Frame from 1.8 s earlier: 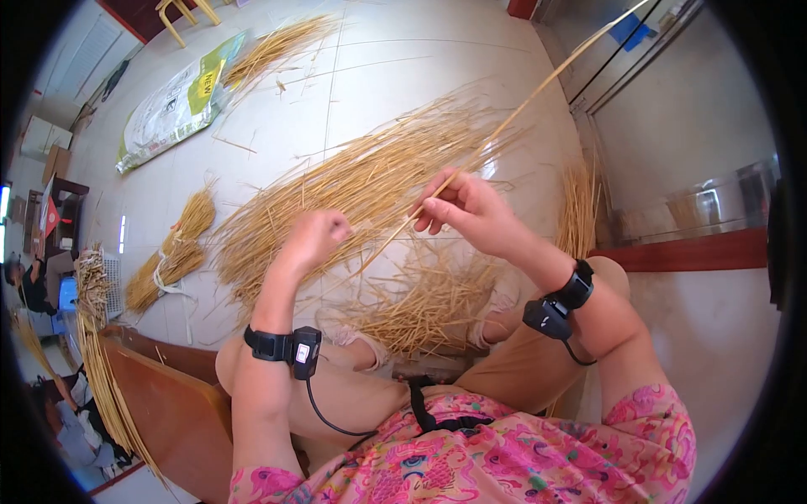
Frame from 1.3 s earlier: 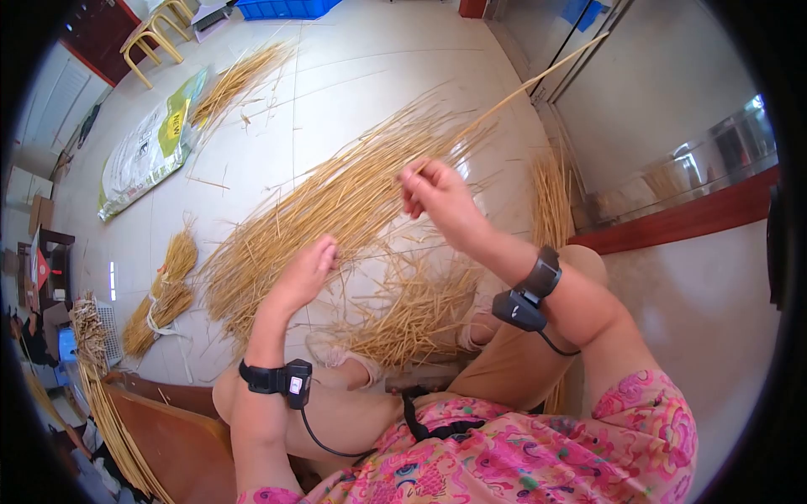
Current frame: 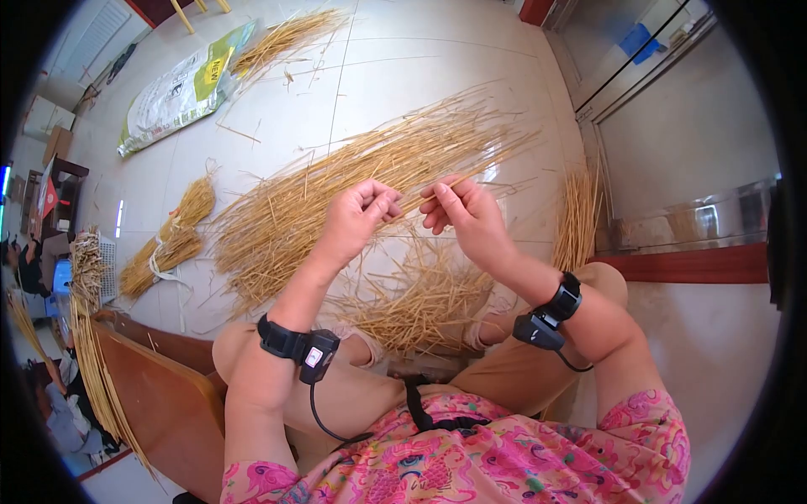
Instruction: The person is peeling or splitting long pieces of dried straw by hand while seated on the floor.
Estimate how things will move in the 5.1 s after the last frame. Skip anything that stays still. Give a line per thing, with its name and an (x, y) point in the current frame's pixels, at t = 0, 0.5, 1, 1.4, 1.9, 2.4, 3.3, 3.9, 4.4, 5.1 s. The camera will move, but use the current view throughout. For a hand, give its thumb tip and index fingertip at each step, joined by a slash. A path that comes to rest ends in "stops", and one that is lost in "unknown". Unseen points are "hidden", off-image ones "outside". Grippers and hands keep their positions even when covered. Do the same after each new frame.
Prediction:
long dried straw stalk: (435, 192) (455, 178) (470, 172) (486, 184) (491, 156) (500, 145) (367, 149) (608, 147) (621, 228) hidden
left hand: (391, 195)/(397, 195) (393, 222)/(393, 217) (404, 214)/(401, 214) (386, 195)/(390, 201) (333, 197)/(325, 209) (369, 203)/(380, 216) (366, 149)/(377, 152) (356, 233)/(352, 230) (343, 271)/(338, 262) (346, 246)/(343, 238)
right hand: (441, 184)/(427, 195) (465, 166)/(450, 175) (438, 186)/(434, 195) (432, 199)/(432, 208) (477, 156)/(471, 168) (506, 131)/(500, 145) (387, 242)/(385, 242) (627, 96)/(623, 94) (595, 323)/(599, 310) (641, 252)/(636, 249)

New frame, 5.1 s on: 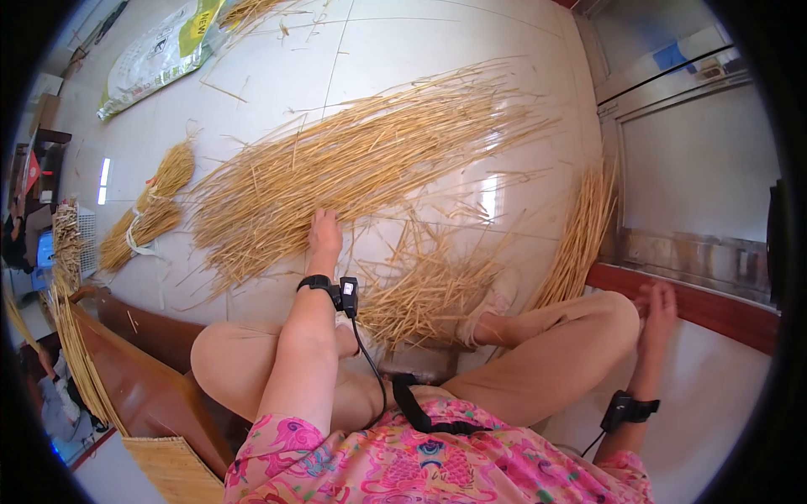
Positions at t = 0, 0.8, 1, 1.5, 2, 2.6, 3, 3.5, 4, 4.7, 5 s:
long dried straw stalk: hidden hidden hidden (489, 140) (602, 157) (580, 130) (567, 139) (559, 137) (551, 139) (582, 131) (588, 135)
left hand: (338, 227)/(335, 217) (361, 225)/(358, 219) (360, 221)/(358, 217) (341, 190)/(346, 185) (410, 238)/(413, 220) (409, 246)/(416, 246) (420, 236)/(426, 230) (417, 232)/(417, 227) (392, 211)/(396, 213) (316, 182)/(324, 184) (351, 197)/(342, 177)
right hand: (657, 285)/(653, 279) (475, 185)/(475, 185) (476, 189)/(477, 189) (474, 196)/(471, 190) (444, 212)/(437, 209) (582, 118)/(565, 132) (572, 126)/(557, 141) (534, 144)/(528, 163) (525, 153)/(520, 167) (591, 118)/(579, 127) (544, 135)/(533, 144)

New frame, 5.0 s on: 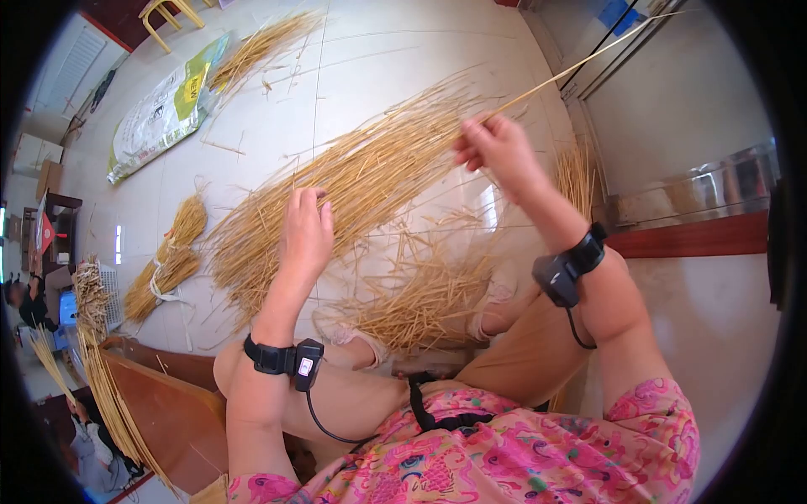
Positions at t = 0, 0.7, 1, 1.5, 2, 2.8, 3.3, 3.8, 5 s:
long dried straw stalk: (504, 107) (506, 100) (491, 131) (494, 138) (503, 142) (501, 153) (514, 136) (559, 130) (510, 85)
left hand: (331, 206)/(322, 192) (343, 220)/(346, 217) (374, 207)/(374, 199) (356, 197)/(357, 198) (369, 198)/(370, 189) (349, 186)/(351, 189) (347, 187)/(347, 192) (307, 188)/(308, 192) (341, 187)/(344, 188)
right hand: (466, 120)/(463, 130) (505, 91)/(492, 100) (434, 155)/(423, 168) (435, 156)/(419, 177) (390, 220)/(392, 223) (417, 179)/(416, 185) (426, 167)/(422, 175) (447, 146)/(443, 154) (461, 107)/(450, 116)

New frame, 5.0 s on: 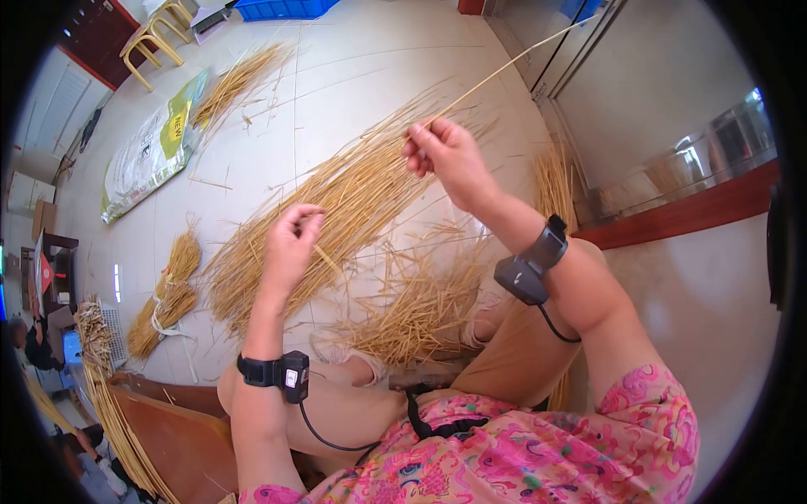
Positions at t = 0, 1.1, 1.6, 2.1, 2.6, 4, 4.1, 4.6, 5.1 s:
long dried straw stalk: (460, 100) (334, 282) (368, 263) (589, 160) hidden hidden hidden hidden hidden
left hand: (316, 216)/(319, 216) (252, 209)/(263, 207) (207, 208)/(223, 214) (288, 214)/(286, 212) (299, 232)/(298, 230) (341, 249)/(333, 243) (344, 249)/(336, 242) (350, 253)/(345, 249) (324, 276)/(323, 274)
right hand: (415, 128)/(407, 138) (352, 292)/(343, 306) (381, 261)/(383, 266) (612, 187)/(612, 194) (581, 383)/(588, 378) (545, 219)/(546, 205) (549, 220)/(551, 208) (532, 238)/(533, 237) (555, 162)/(546, 162)

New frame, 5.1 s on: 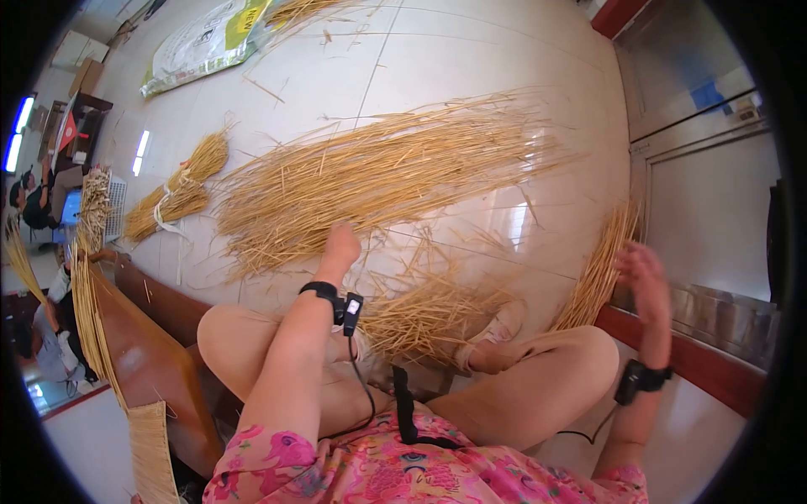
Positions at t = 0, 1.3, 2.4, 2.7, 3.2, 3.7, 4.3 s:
long dried straw stalk: hidden hidden (567, 176) (558, 169) (551, 163) (557, 185) (633, 165)
left hand: (349, 235)/(348, 231) (367, 254)/(366, 250) (413, 257)/(422, 252) (426, 250)/(434, 245) (429, 246)/(433, 238) (414, 260)/(409, 265) (412, 314)/(417, 302)
right hand: (638, 252)/(629, 244) (441, 267)/(449, 249) (482, 225)/(476, 231) (490, 210)/(484, 222) (456, 230)/(451, 241) (563, 164)/(545, 180) (647, 155)/(626, 161)

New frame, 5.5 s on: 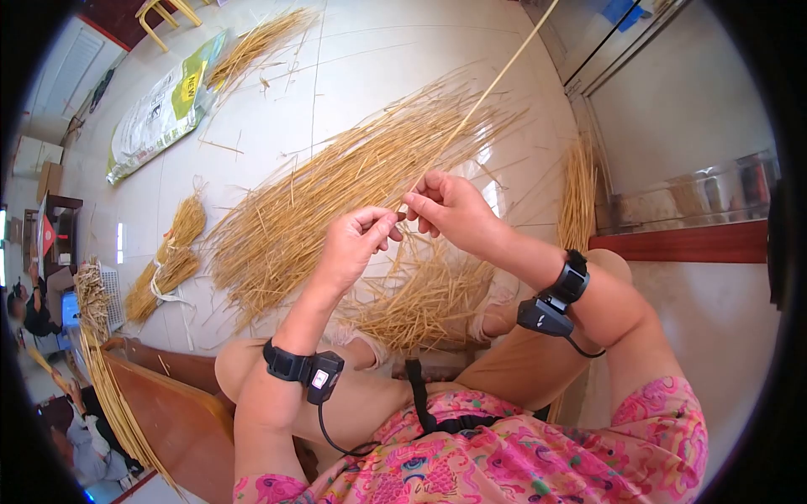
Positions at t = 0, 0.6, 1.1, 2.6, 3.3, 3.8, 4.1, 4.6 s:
long dried straw stalk: (477, 106) (470, 120) (481, 120) (465, 104) (518, 95) (508, 111) (508, 99) (487, 131)
left hand: (393, 218)/(401, 219) (380, 210)/(386, 216) (356, 200)/(360, 207) (383, 214)/(391, 216) (377, 211)/(380, 202) (379, 208)/(382, 194) (351, 204)/(355, 200) (359, 212)/(360, 199)
right hand: (407, 198)/(411, 204) (407, 201)/(414, 209) (433, 165)/(435, 177) (413, 176)/(414, 184) (415, 172)/(406, 181) (419, 168)/(405, 170) (423, 169)/(425, 163) (437, 146)/(431, 155)

